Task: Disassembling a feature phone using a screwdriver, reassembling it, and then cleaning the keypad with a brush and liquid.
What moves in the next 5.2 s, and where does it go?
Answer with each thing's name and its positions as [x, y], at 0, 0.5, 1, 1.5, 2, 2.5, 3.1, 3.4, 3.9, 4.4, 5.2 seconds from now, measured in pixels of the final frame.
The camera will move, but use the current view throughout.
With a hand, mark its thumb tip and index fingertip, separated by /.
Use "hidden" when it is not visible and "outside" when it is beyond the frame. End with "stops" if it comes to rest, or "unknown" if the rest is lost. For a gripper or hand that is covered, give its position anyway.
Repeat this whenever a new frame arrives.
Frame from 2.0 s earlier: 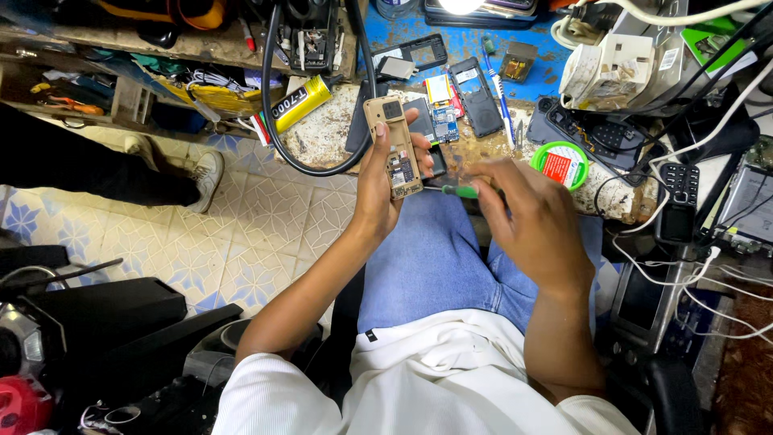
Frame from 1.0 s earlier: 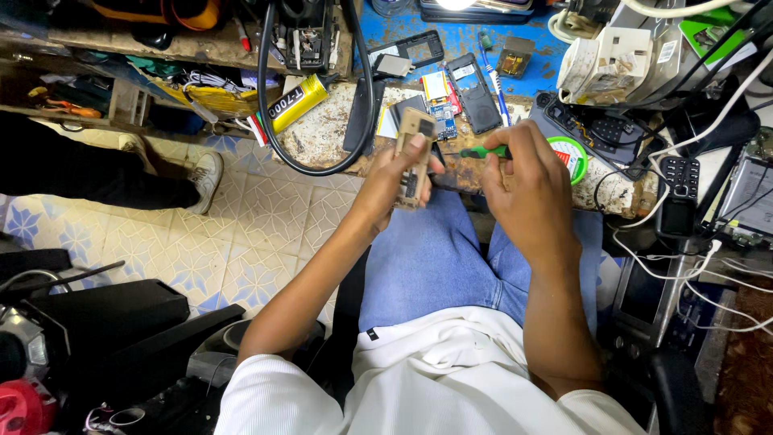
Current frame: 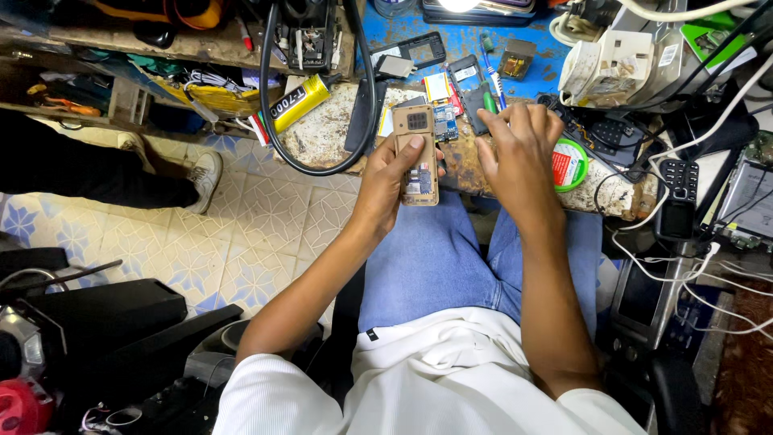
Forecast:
gold feature phone body: [417, 156] [396, 156] [378, 162] [379, 162] [396, 167] [424, 161] [425, 162] [426, 164] [433, 171] [419, 162] [410, 162]
left hand: [421, 136]/[429, 139] [413, 135]/[404, 118] [386, 139]/[381, 126] [396, 140]/[374, 128] [424, 156]/[400, 144] [453, 174]/[429, 134] [454, 176]/[433, 141] [452, 181]/[434, 146] [453, 187]/[449, 145] [423, 166]/[437, 141] [409, 152]/[435, 141]
right hand: [480, 142]/[482, 119] [437, 174]/[428, 168] [414, 200]/[401, 185] [420, 196]/[407, 179] [428, 185]/[420, 179] [450, 168]/[446, 156] [447, 169]/[447, 151] [451, 165]/[450, 139] [521, 116]/[513, 105] [521, 118]/[520, 119] [517, 183]/[508, 163]

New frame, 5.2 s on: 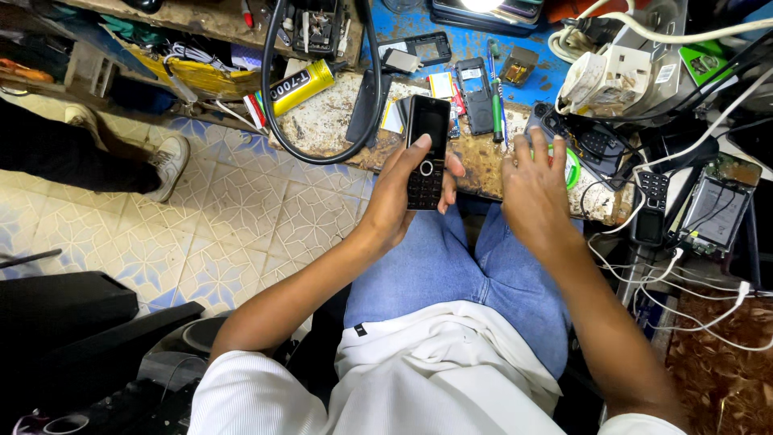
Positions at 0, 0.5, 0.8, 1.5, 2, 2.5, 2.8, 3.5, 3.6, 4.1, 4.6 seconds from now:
gold feature phone body: [426, 152] [416, 146] [413, 149] [428, 163] [447, 177] [447, 188] [453, 198] [450, 206] [450, 205] [445, 203] [453, 200]
thin metal pry blade: hidden hidden hidden hidden [528, 196] [500, 182] [492, 189] [489, 196] [488, 195] [486, 185] [485, 176]
black phone front cover: [428, 143] [416, 138] [412, 141] [426, 154] [447, 169] [444, 188] [453, 201] [450, 209] [449, 208] [445, 203] [455, 199]
rubber phone keypad: [424, 187] [419, 183] [418, 185] [432, 198] [450, 218] [455, 220] [462, 230] [457, 236] [457, 236] [455, 230] [458, 229]
left hand: [428, 142]/[451, 134] [413, 132]/[446, 122] [423, 140]/[442, 129] [442, 153]/[447, 150] [470, 184]/[471, 176] [447, 171]/[467, 192] [460, 181]/[469, 201] [455, 185]/[460, 203] [455, 187]/[461, 204] [460, 175]/[458, 199] [464, 171]/[478, 202]
right hand: [516, 183]/[508, 164] [503, 187]/[503, 165] [501, 205]/[505, 181] [494, 199]/[498, 195] [512, 195]/[512, 189] [517, 175]/[518, 144] [506, 194]/[500, 184] [502, 204]/[492, 192] [501, 203]/[491, 192] [497, 193]/[485, 178] [491, 185]/[487, 177]

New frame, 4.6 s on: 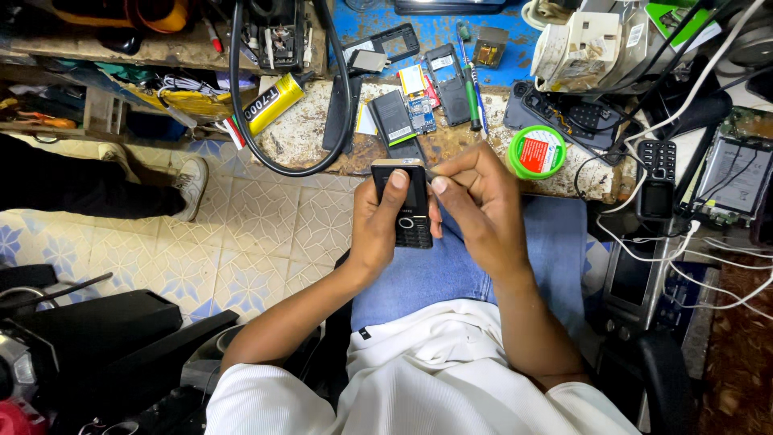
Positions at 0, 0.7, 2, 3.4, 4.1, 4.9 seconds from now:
gold feature phone body: [403, 203] [401, 204] [398, 193] [379, 178] [370, 176] [348, 166]
thin metal pry blade: [431, 175] [422, 176] [421, 173] [403, 178] [401, 197] [396, 182]
black phone front cover: [405, 202] [401, 200] [400, 188] [375, 174] [366, 172] [344, 160]
rubber phone keypad: [412, 232] [410, 235] [405, 224] [387, 210] [381, 207] [367, 189]
left hand: [407, 173]/[432, 201] [384, 164]/[425, 202] [389, 157]/[404, 181] [351, 133]/[392, 166] [330, 133]/[379, 169] [305, 128]/[353, 127]
right hand: [436, 184]/[435, 176] [430, 182]/[427, 173] [427, 179]/[421, 174] [412, 183]/[407, 170] [407, 203]/[400, 191] [405, 187]/[399, 178]

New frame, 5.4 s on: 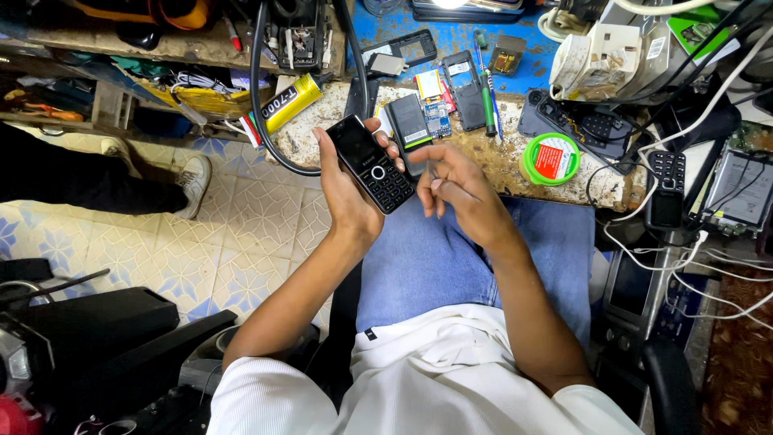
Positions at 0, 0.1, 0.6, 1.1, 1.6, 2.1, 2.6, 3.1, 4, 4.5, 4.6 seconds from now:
gold feature phone body: [370, 164] [371, 162] [388, 151] [404, 135] [403, 135] [408, 131] [423, 212] [383, 150] [384, 160] stops
thin metal pry blade: [436, 185] [434, 183] [442, 179] hidden hidden hidden hidden hidden [415, 180] stops
black phone front cover: [366, 158] [367, 157] [386, 144] [404, 130] [403, 129] [408, 125] [417, 217] [382, 158] [388, 169] stops
rubber phone keypad: [388, 186] [390, 183] [410, 161] [429, 149] [425, 144] [434, 135] [442, 197] [373, 118] [377, 138] stops
left hand: [313, 134]/[377, 124] [315, 133]/[374, 123] [330, 128]/[370, 121] [410, 141]/[403, 109] [412, 140]/[402, 110] [364, 122]/[412, 110] [436, 215]/[455, 204] [385, 133]/[396, 144] [408, 155]/[396, 152] [403, 147]/[392, 148] [401, 145]/[391, 148]
right hand: [432, 183]/[411, 158] [433, 183]/[412, 170] [407, 175]/[414, 153] [424, 155]/[423, 144] [435, 151]/[431, 141] [459, 143]/[447, 135] [454, 202]/[446, 164] [438, 181]/[414, 149] [423, 192]/[421, 183] [421, 183]/[417, 175] [422, 181]/[418, 174]

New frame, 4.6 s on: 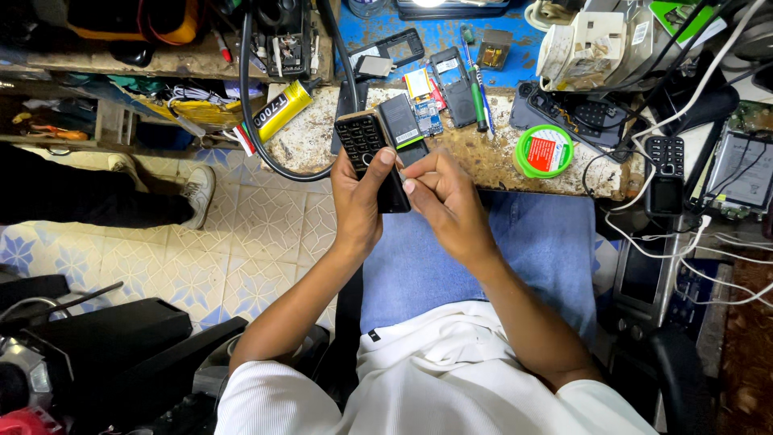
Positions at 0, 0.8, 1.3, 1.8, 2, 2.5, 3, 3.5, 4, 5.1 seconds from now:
gold feature phone body: [372, 162] [361, 159] [357, 160] [354, 164] [351, 159] [364, 160] [368, 156] [365, 162] [382, 164] [400, 179]
black phone front cover: [377, 170] [367, 167] [363, 167] [361, 170] [357, 167] [368, 165] [375, 162] [372, 154] [413, 130] [455, 98]
rubber phone keypad: [361, 139] [338, 137] [332, 136] [329, 140] [325, 138] [346, 140] [354, 139] [351, 137] [368, 142] [394, 156]
left hand: [387, 147]/[378, 150] [365, 135]/[376, 146] [344, 135]/[362, 114] [339, 134]/[359, 123] [329, 130]/[354, 121] [312, 134]/[370, 122] [317, 133]/[369, 115] [320, 132]/[368, 113] [337, 129]/[382, 120] [373, 136]/[416, 136]
right hand: [410, 182]/[406, 174] [409, 184]/[404, 177] [415, 185]/[409, 177] [408, 193]/[404, 184] [408, 186]/[403, 177] [469, 149]/[464, 137] [382, 207]/[388, 152] [396, 177]/[387, 150] [450, 134]/[444, 117] [480, 122]/[479, 99]

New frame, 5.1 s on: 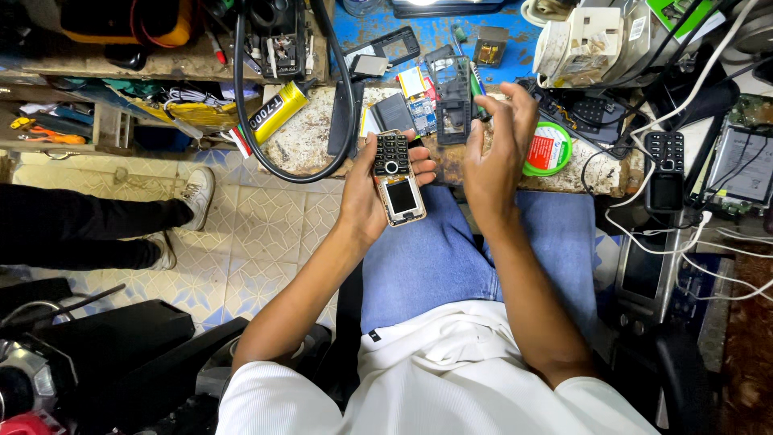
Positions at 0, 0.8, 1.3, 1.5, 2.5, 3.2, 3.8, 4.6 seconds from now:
gold feature phone body: [397, 179] [406, 194] [405, 194] [404, 192] [400, 190] [388, 171] [398, 181] [390, 186]
rubber phone keypad: [391, 156] [410, 172] [417, 176] [448, 121] [441, 105] stops
left hand: [370, 137]/[414, 135] [397, 138]/[432, 152] [389, 137]/[431, 152] [385, 140]/[431, 153] [373, 142]/[415, 143] [366, 140]/[382, 133] [371, 140]/[379, 132] [351, 139]/[402, 131]
right hand: [476, 121]/[475, 98] [416, 174]/[415, 157] [426, 175]/[424, 158] [451, 137]/[460, 125] [391, 203]/[390, 183] [394, 180]/[397, 176] [402, 177]/[402, 174] [470, 124]/[473, 121]

